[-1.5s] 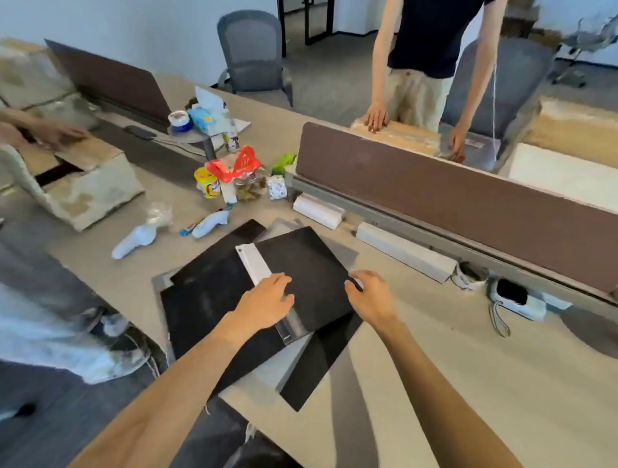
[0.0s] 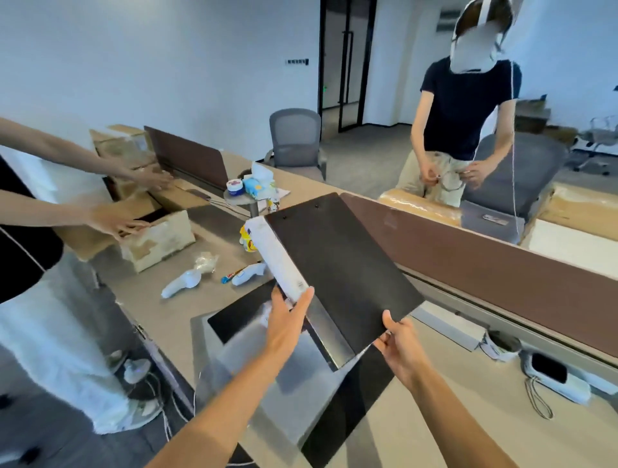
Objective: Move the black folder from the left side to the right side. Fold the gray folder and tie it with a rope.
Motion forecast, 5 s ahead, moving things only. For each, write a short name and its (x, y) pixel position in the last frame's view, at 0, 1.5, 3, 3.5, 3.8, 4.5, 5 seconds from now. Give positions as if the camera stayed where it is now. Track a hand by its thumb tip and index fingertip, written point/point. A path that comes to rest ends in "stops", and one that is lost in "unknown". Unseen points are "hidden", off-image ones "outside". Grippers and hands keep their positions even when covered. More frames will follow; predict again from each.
black folder with white spine label: (333, 278) outside outside stops
translucent gray folder with string: (285, 371) (285, 371) (287, 281) (288, 266) (369, 255) (434, 315) (386, 289)
left hand: (309, 289)/(286, 281) (508, 452)/(506, 441) (277, 308)/(267, 302) (281, 277)/(278, 269) (328, 257)/(321, 246) (352, 331)/(342, 328) (364, 353)/(361, 343)
right hand: (380, 315)/(377, 316) outside (354, 352)/(353, 353) (377, 325)/(377, 323) (440, 303)/(433, 307) (431, 402)/(431, 407) (442, 398)/(443, 401)

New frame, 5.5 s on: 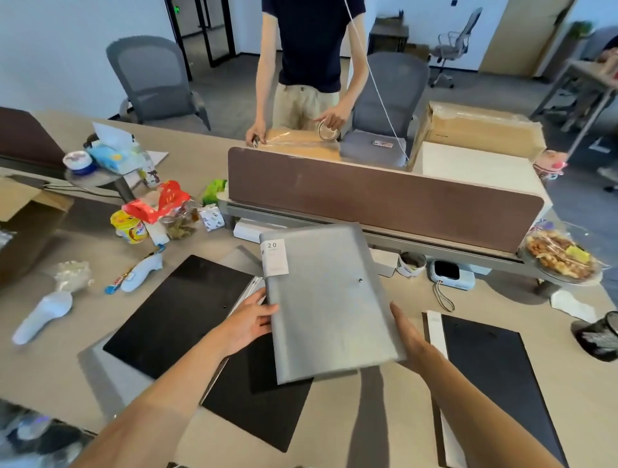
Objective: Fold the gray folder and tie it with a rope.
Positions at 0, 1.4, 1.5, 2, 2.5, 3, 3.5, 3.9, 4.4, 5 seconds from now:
translucent gray folder with string: (328, 301) (290, 342) (291, 348) (301, 355) (330, 363) (321, 361) (324, 360) (327, 362) (321, 361) (321, 358)
left hand: (281, 308)/(282, 288) (306, 399)/(323, 370) (307, 402)/(322, 376) (333, 386)/(322, 345) (346, 400)/(344, 354) (331, 395)/(335, 353) stops
right hand: (390, 306)/(369, 324) (360, 364)/(354, 352) (359, 362)/(356, 356) (383, 381)/(375, 383) (384, 377)/(384, 384) (346, 375)/(346, 380) (363, 363)/(369, 369) (371, 383)/(371, 382) (357, 378)/(351, 365) (365, 362)/(366, 368)

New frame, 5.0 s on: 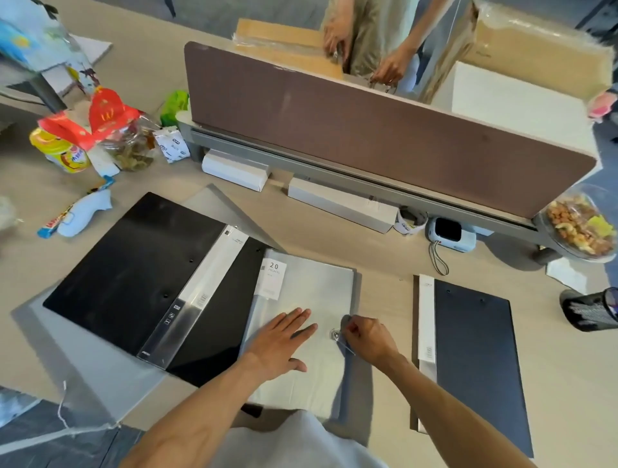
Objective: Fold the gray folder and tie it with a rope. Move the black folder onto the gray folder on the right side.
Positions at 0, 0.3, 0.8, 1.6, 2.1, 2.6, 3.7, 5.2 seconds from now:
translucent gray folder with string: (301, 330) (301, 333) (302, 334) (301, 336) (345, 330) (470, 366) (464, 358) (464, 358)
black folder with white spine label: (179, 294) (179, 294) (179, 294) (179, 294) (179, 294) (179, 294) (198, 300) (315, 246)
left hand: (308, 362)/(316, 320) (309, 361)/(319, 321) (308, 360)/(318, 321) (267, 326)/(259, 297) (322, 296)/(324, 289) (435, 336)/(419, 304) (249, 326)/(242, 302) (255, 236)/(238, 206)
right hand: (349, 330)/(350, 338) (351, 346)/(345, 333) (350, 344)/(336, 331) (360, 337)/(353, 336) (403, 343)/(392, 340) (531, 370)/(516, 373) (323, 318)/(321, 302) (373, 239)/(373, 210)

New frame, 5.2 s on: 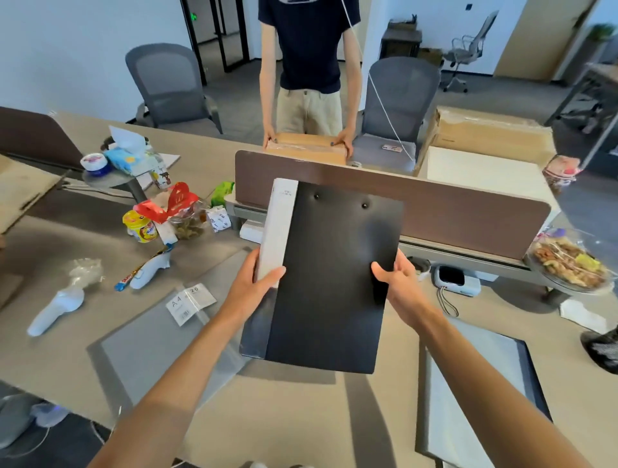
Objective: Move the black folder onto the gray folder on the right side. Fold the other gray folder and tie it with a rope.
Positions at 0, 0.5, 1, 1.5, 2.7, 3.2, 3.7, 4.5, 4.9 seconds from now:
black folder with white spine label: (533, 378) (533, 378) (533, 378) (533, 378) outside (450, 384) hidden hidden hidden
translucent gray folder with string: (478, 396) (478, 396) (478, 396) (478, 396) (480, 403) (373, 366) (378, 371) (458, 387) (458, 387)
black folder with white spine label: (326, 278) (341, 324) (358, 367) (372, 364) (372, 364) (372, 364) (356, 437) hidden hidden
left hand: (281, 265)/(269, 247) (308, 311)/(301, 300) (328, 347)/(321, 331) (384, 371)/(385, 357) (456, 383)/(443, 372) (354, 346)/(347, 336) (355, 359)/(346, 352) (408, 373)/(396, 358) (294, 365)/(289, 332)
right hand: (370, 268)/(368, 247) (388, 317)/(389, 299) (417, 364)/(414, 357) (483, 385)/(484, 380) (527, 406)/(528, 408) (420, 360)/(420, 362) (419, 380)/(427, 394) (487, 378)/(482, 371) (358, 341)/(348, 341)

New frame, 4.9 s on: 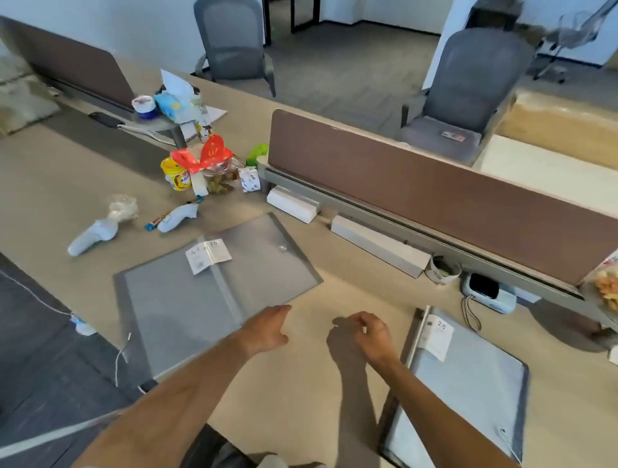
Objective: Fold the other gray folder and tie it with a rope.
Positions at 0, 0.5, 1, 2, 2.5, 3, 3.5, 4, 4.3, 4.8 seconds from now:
translucent gray folder with string: (217, 290) (208, 277) (207, 269) (292, 313) (292, 247) (308, 230) (288, 298) (277, 313) (280, 316) (285, 319)
left hand: (287, 336)/(289, 303) (248, 318)/(266, 289) (244, 295)/(273, 291) (303, 355)/(339, 331) (262, 237)/(244, 229) (282, 222)/(283, 216) (265, 277)/(268, 263) (277, 336)/(293, 313) (279, 351)/(299, 321) (280, 341)/(290, 307)
right hand: (356, 328)/(346, 325) (306, 315)/(304, 316) (316, 316)/(314, 317) (383, 299)/(378, 289) (387, 245)/(385, 227) (373, 262)/(389, 267) (348, 322)/(341, 323) (345, 342)/(337, 346) (355, 371)/(353, 372) (318, 339)/(314, 334)

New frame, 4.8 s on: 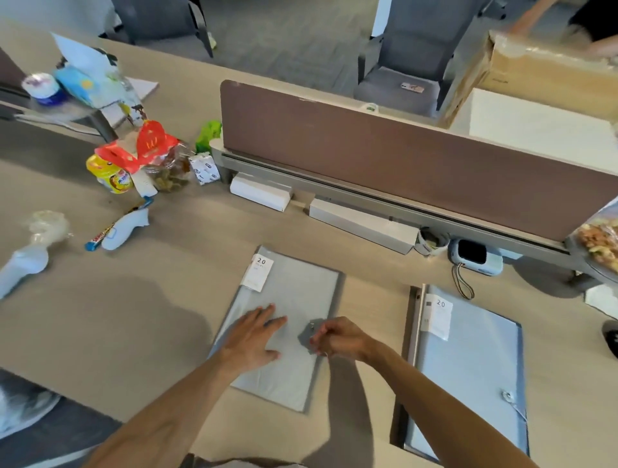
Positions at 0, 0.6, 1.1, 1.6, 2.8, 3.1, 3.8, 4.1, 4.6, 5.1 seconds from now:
left hand: (280, 353)/(283, 312) (260, 344)/(267, 326) (273, 333)/(303, 305) (275, 334)/(297, 304) (274, 334)/(296, 305) (275, 334)/(295, 301) (277, 332)/(285, 288) stops
right hand: (322, 346)/(318, 344) (317, 310)/(315, 311) (329, 332)/(330, 333) (306, 319)/(304, 309) (322, 326)/(327, 331) (309, 322)/(313, 315) (312, 312)/(314, 309) (325, 312)/(323, 313) (325, 320)/(327, 321) (319, 324)/(323, 328)

